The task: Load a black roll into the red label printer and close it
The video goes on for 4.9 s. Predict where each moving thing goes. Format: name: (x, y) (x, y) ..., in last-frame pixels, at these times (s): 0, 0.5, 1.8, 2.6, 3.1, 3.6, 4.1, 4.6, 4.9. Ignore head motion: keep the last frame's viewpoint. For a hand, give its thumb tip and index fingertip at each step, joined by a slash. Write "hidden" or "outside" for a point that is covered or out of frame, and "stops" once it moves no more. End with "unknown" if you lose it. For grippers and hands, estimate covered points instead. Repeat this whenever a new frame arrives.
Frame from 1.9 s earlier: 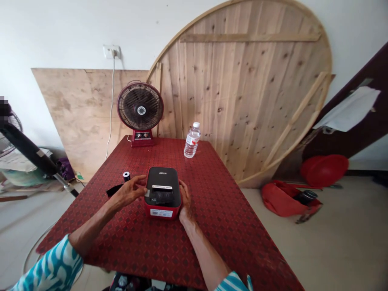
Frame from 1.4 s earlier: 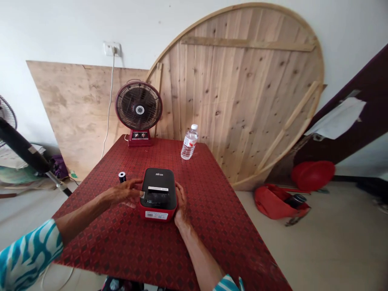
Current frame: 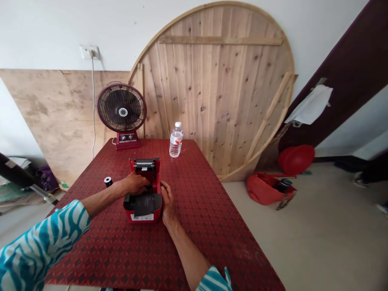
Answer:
black roll with white core: (145, 188) (143, 187) (124, 176) stops
black roll with white core: (109, 183) (109, 183) (109, 183) (137, 187) (146, 184) (144, 188) stops
left hand: (144, 190)/(150, 191) (142, 190)/(151, 181) (105, 184)/(109, 177) (134, 189)/(139, 178) (143, 187)/(149, 184) (143, 190)/(149, 191) (136, 204)/(141, 195) (139, 197)/(141, 199) (138, 208)/(142, 210)

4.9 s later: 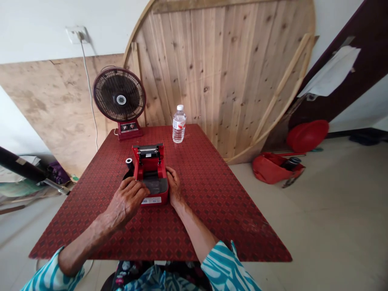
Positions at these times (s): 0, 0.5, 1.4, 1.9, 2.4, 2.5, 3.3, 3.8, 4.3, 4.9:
left hand: (145, 193)/(149, 195) (144, 198)/(150, 197) (132, 187)/(139, 180) (122, 180)/(125, 175) (135, 183)/(138, 171) (136, 182)/(138, 171) (136, 185)/(139, 172) (136, 184)/(140, 173) (148, 172)/(156, 171) (150, 176)/(156, 171)
right hand: (167, 173)/(164, 168) (168, 149)/(162, 148) (164, 169)/(164, 162) (166, 169)/(165, 164) (168, 171)/(165, 167) stops

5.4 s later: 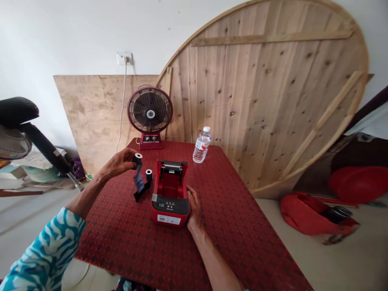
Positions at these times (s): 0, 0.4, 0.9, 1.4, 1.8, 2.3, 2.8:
black roll with white core: (149, 176) (149, 176) (150, 175) (158, 177) (171, 187) (173, 189) (179, 193)
black roll with white core: (138, 160) (135, 176) (137, 175) (138, 174) stops
left hand: (137, 166)/(139, 156) (137, 177)/(137, 172) (148, 178)/(152, 173) (155, 180)/(156, 169) (170, 190)/(175, 186) (172, 187)/(175, 185) (170, 200)/(171, 201)

